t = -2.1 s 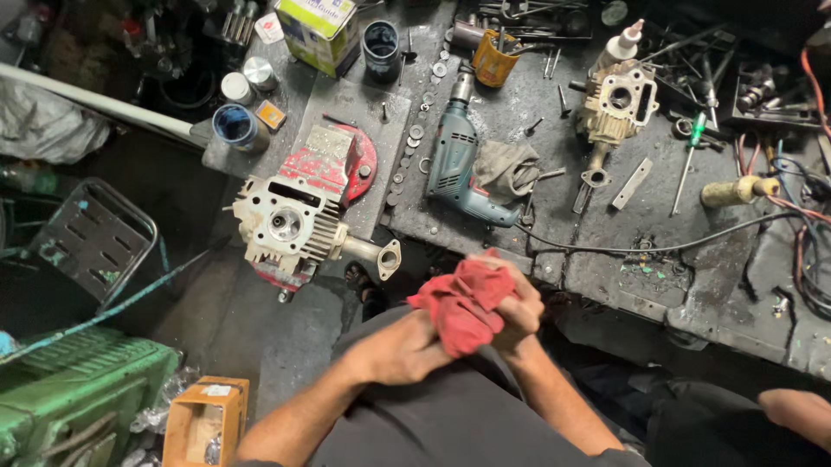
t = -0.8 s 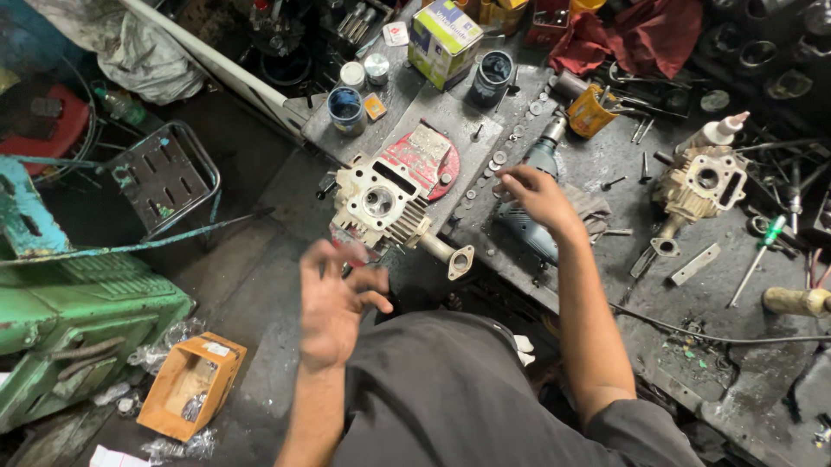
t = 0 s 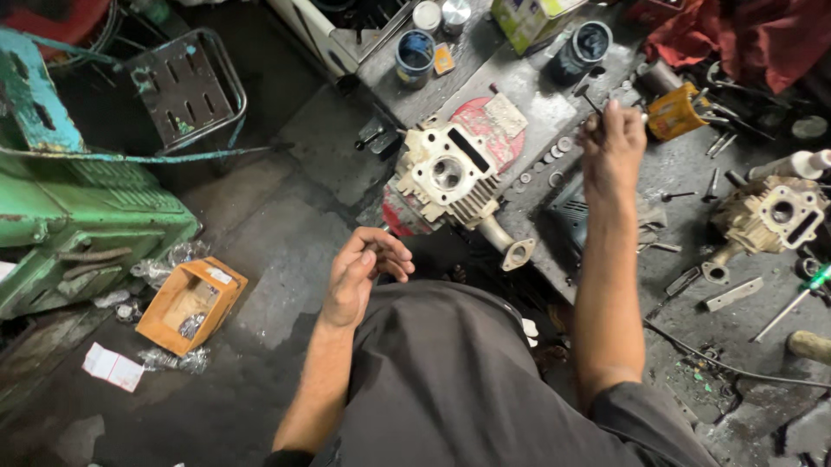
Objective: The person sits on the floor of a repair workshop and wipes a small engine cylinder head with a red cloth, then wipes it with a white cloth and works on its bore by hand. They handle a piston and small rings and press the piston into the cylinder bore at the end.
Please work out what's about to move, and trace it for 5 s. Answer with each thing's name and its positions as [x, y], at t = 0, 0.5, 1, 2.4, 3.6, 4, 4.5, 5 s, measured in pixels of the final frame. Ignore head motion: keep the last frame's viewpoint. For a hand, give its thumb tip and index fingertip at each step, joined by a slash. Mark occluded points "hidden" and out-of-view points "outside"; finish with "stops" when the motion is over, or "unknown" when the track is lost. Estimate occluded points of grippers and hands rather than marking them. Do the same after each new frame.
small metal engine valve: [591, 101] [574, 140] [480, 195] [440, 144] [439, 141] [447, 150] stops
left hand: [367, 253]/[389, 241] [316, 183]/[330, 136] [349, 73]/[396, 39] [455, 240]/[457, 223] [449, 202]/[446, 184] [449, 198]/[442, 176] [453, 202]/[443, 181] [452, 206]/[446, 191]
right hand: [614, 99]/[611, 116] [562, 150]/[574, 138] [449, 168]/[472, 146] [469, 145]/[440, 127] [477, 136]/[436, 119] [483, 114]/[458, 105] [499, 124]/[474, 107] [473, 127]/[450, 128]

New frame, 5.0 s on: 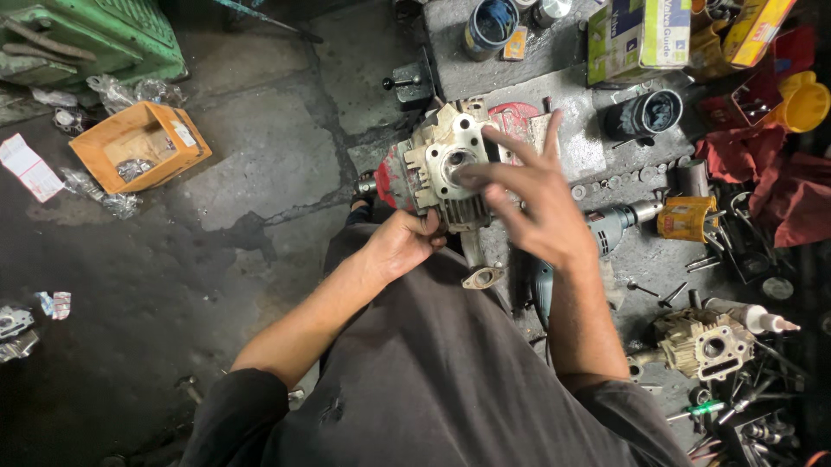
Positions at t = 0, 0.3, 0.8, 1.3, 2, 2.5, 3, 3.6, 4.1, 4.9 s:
right hand: [488, 182]/[468, 166] [499, 178]/[474, 138] [511, 184]/[481, 124] [497, 204]/[472, 144] [479, 177]/[481, 142] [497, 198]/[486, 170] [486, 210]/[482, 189] [477, 188]/[469, 167] [474, 190]/[473, 162] [486, 170]/[485, 143]

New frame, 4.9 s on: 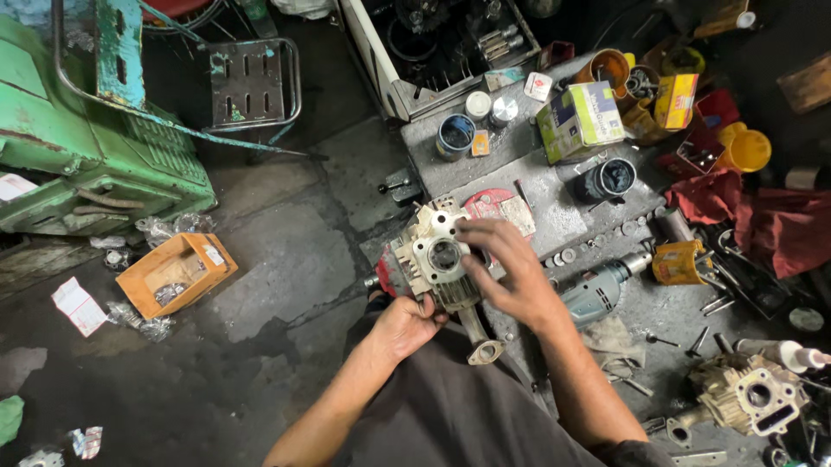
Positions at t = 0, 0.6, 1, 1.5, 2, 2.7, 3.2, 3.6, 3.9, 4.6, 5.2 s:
right hand: [459, 265]/[454, 244] [455, 264]/[439, 235] [451, 267]/[439, 239] [465, 266]/[450, 242] [463, 261]/[448, 231] [464, 256]/[455, 221] [457, 274]/[450, 224] [469, 265]/[454, 220] [476, 255]/[456, 225] [466, 272]/[452, 243] [480, 267]/[460, 222]

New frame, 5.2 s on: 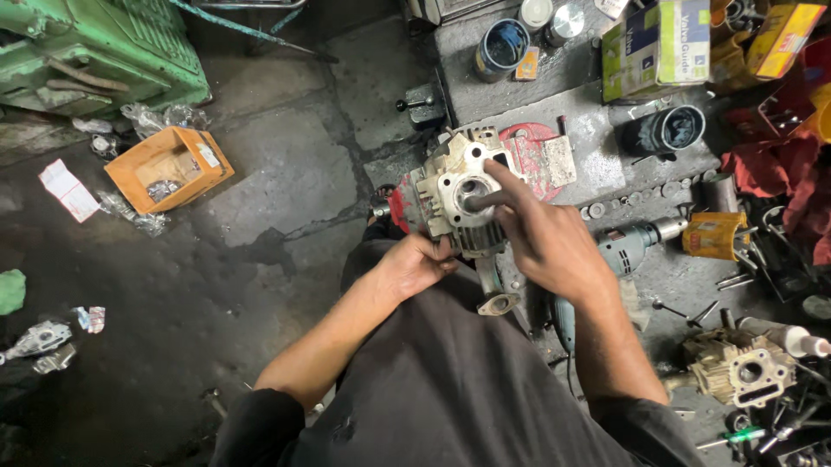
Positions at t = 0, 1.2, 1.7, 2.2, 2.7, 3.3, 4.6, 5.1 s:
right hand: [513, 217]/[501, 162] [514, 224]/[509, 187] [494, 204]/[482, 178] [490, 218]/[479, 186] [491, 217]/[479, 182] [487, 212]/[474, 185] [491, 228]/[481, 179] [498, 226]/[497, 173]

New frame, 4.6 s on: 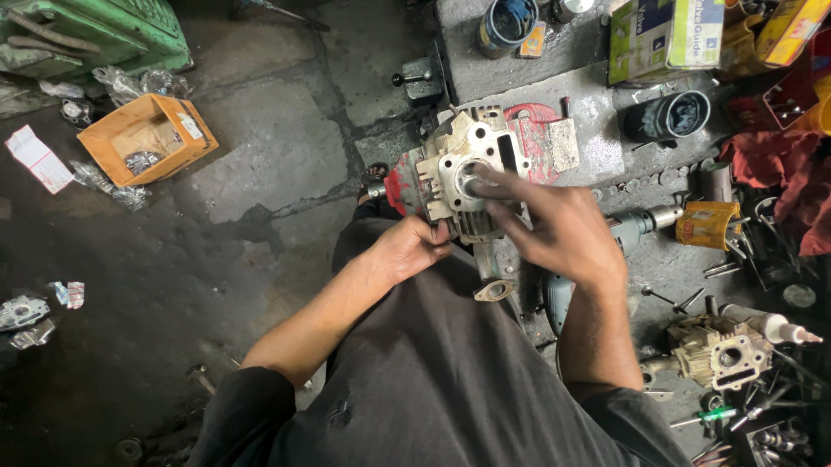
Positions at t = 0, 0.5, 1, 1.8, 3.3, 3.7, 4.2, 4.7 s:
right hand: [494, 208]/[485, 156] [500, 207]/[501, 151] [495, 213]/[488, 160] [507, 223]/[500, 154] [501, 216]/[499, 152] [489, 224]/[491, 155] [517, 217]/[501, 154] [500, 228]/[508, 152]

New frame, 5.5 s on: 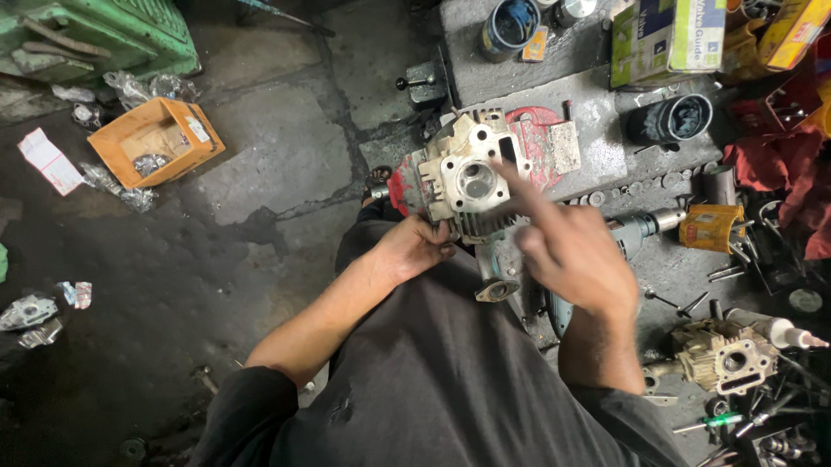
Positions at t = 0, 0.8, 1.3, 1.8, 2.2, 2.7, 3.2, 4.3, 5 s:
small metal engine valve: [476, 184] [471, 181] [650, 128] [544, 270] [603, 328] [673, 398] [632, 371] [568, 381] [461, 337]
dirty grey-white rag: [590, 301] [590, 301] [590, 301] [590, 301] [590, 301] [587, 308] [598, 327] [604, 293] [604, 293]
left hand: [446, 237]/[450, 214] [447, 231]/[451, 211] [436, 239]/[443, 235] [388, 273]/[374, 268] [502, 331]/[498, 318] [613, 332]/[609, 318] [633, 368]/[639, 350] [555, 316]/[554, 297] [355, 337]/[352, 321]
right hand: [523, 221]/[503, 150] [475, 201]/[482, 177] [686, 137]/[687, 140] [546, 279]/[546, 271] [585, 344]/[584, 337] [690, 415]/[677, 406] [633, 389]/[640, 385] [572, 398]/[569, 391] [452, 346]/[452, 339]

